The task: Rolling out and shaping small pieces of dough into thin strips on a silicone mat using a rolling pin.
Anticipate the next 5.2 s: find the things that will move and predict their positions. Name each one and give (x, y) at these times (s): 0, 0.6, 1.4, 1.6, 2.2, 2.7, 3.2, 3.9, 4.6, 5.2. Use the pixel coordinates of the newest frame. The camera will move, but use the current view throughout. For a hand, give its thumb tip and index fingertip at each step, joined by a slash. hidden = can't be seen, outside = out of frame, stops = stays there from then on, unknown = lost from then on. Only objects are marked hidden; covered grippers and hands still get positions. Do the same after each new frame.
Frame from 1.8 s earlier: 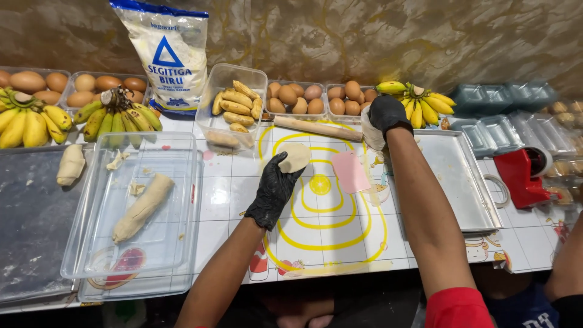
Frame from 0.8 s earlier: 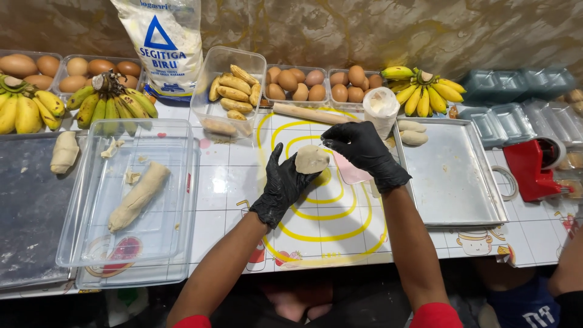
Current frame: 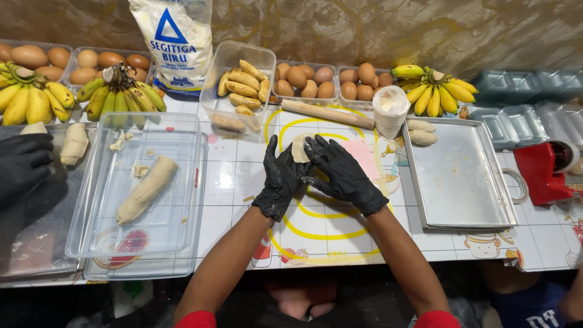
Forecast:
small flattened piece of dough: (302, 148) (308, 144) (303, 141) (307, 148) (319, 160) (325, 160) (322, 156) (296, 147) (290, 142) (281, 138)
left hand: (275, 136)/(302, 135) (276, 138)/(303, 138) (275, 131)/(296, 131) (294, 134)/(312, 134) (318, 152)/(314, 145) (322, 157)/(315, 155) (320, 154)/(318, 151) (288, 135)/(288, 130) (282, 132)/(282, 127) (273, 127)/(273, 122)
right hand: (308, 181)/(307, 152) (298, 195)/(294, 157) (296, 198)/(292, 162) (307, 172)/(307, 137) (317, 160)/(314, 151) (325, 154)/(328, 144) (337, 141)/(328, 134) (381, 103)/(382, 95) (390, 93)/(394, 87) (341, 124)/(339, 119)

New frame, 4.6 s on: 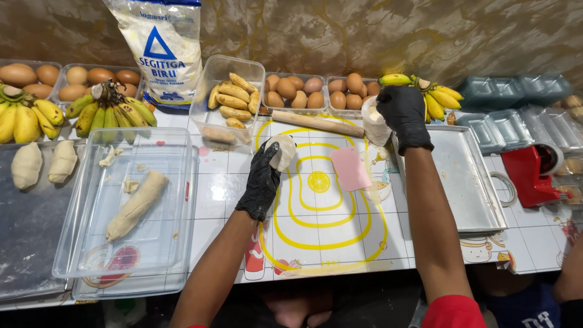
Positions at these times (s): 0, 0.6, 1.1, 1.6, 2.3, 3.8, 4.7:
small flattened piece of dough: (282, 151) (273, 148) (271, 146) (269, 146) (263, 139) hidden hidden
left hand: (275, 142)/(274, 136) (266, 137)/(266, 132) (257, 136)/(256, 131) (251, 136)/(250, 130) (252, 134)/(251, 124) (287, 151)/(285, 136) (279, 148)/(267, 128)
right hand: (380, 101)/(383, 95) (332, 133)/(330, 127) (301, 206)/(310, 168) (298, 230)/(302, 185) (288, 190)/(297, 158) (285, 197)/(289, 170) (309, 239)/(299, 212)

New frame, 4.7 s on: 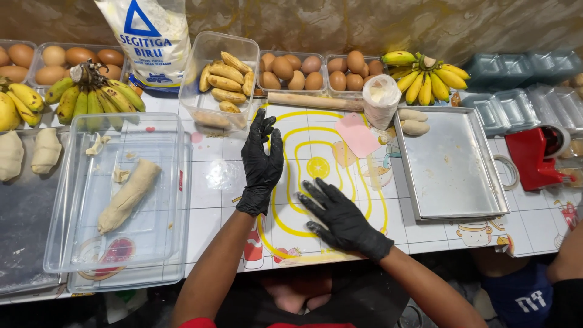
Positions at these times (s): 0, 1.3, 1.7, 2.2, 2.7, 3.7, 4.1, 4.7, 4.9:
small flattened piece of dough: hidden (303, 147) (312, 156) (315, 170) (318, 177) stops
left hand: (276, 131)/(263, 110) (296, 139)/(287, 124) (306, 146)/(301, 148) (319, 157)/(316, 158) (319, 163)/(312, 167) (316, 164)/(313, 168) (313, 163)/(309, 169) (310, 153)/(304, 135) (315, 161)/(315, 134)
right hand: (308, 226)/(297, 199) (303, 149)/(302, 126) (311, 142)/(307, 131) (315, 141)/(316, 153) (317, 143)/(320, 157) (320, 143)/(315, 157) (320, 140)/(319, 153) (324, 138)/(328, 130) (349, 126)/(350, 129)

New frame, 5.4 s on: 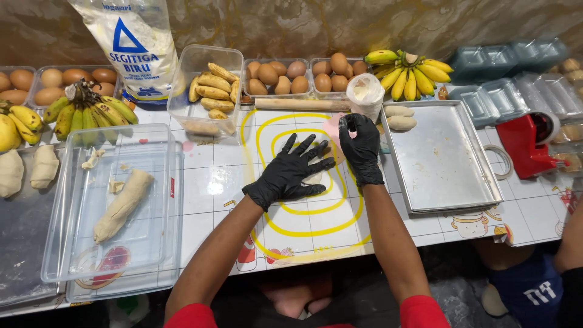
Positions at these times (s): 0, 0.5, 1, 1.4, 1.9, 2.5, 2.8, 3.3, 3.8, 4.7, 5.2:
wooden rolling pin: (303, 105) (301, 103) (295, 110) (301, 158) (299, 159) (298, 159) (304, 176) (301, 183) (301, 169) (301, 184) (303, 194)
left hand: (325, 192)/(330, 160) (324, 208)/(327, 163) (295, 153)/(287, 119) (287, 145)/(276, 119) (287, 145)/(281, 116) (289, 143)/(276, 112) (295, 173)/(275, 139) (297, 191)/(275, 156) (293, 158)/(273, 128) (297, 187)/(273, 151) (299, 204)/(276, 168)
right hand: (344, 120)/(347, 126) (324, 117)/(327, 99) (328, 121)/(325, 107) (325, 162)/(324, 149) (306, 156)/(322, 125) (304, 160)/(323, 127) (306, 198)/(325, 154) (310, 211)/(326, 164) (305, 171)/(324, 137) (311, 204)/(324, 160) (308, 227)/(330, 173)

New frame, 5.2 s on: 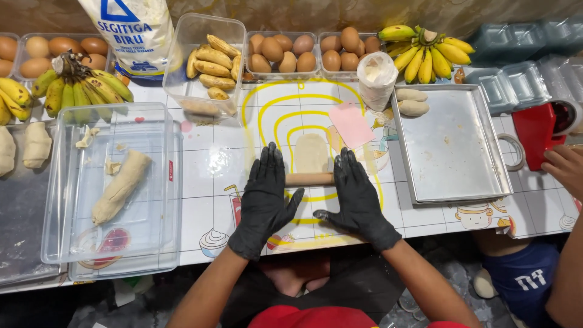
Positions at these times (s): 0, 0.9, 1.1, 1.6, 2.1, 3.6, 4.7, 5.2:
wooden rolling pin: (309, 179) (308, 162) (303, 141) (310, 169) (312, 178) (306, 167) (307, 190) (309, 180)
left hand: (304, 190)/(282, 152) (300, 155)/(275, 121) (288, 115)/(263, 86) (304, 174)/(282, 137) (309, 193)/(288, 155) (293, 154)/(272, 122) (300, 202)/(281, 164) (307, 188)/(286, 151)
right hand: (313, 213)/(337, 158) (315, 169)/(327, 128) (307, 119)/(323, 89) (314, 178)/(330, 135) (317, 206)/(336, 151) (312, 176)/(327, 131) (312, 221)/(331, 164) (316, 197)/(324, 142)

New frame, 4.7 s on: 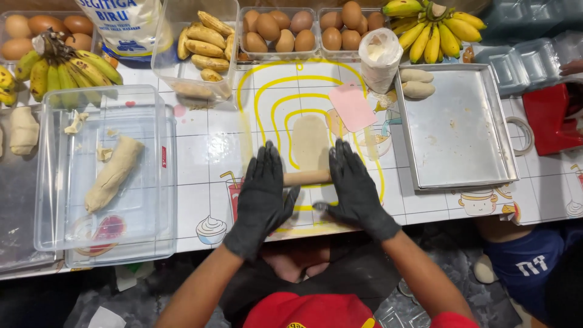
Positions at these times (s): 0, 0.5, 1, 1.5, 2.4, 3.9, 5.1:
wooden rolling pin: (306, 178) (308, 167) (303, 144) (305, 146) (308, 159) (307, 140) (311, 82)
left hand: (298, 190)/(278, 151) (305, 175)/(284, 138) (287, 123)/(260, 94) (293, 129)/(270, 95) (306, 123)/(309, 99) (286, 125)/(277, 97) (302, 61)/(285, 30)
right hand: (311, 209)/(330, 151) (315, 184)/(323, 128) (306, 120)/(309, 82) (304, 131)/(313, 86) (325, 153)/(333, 123) (322, 117)/(326, 87) (326, 73)/(331, 55)

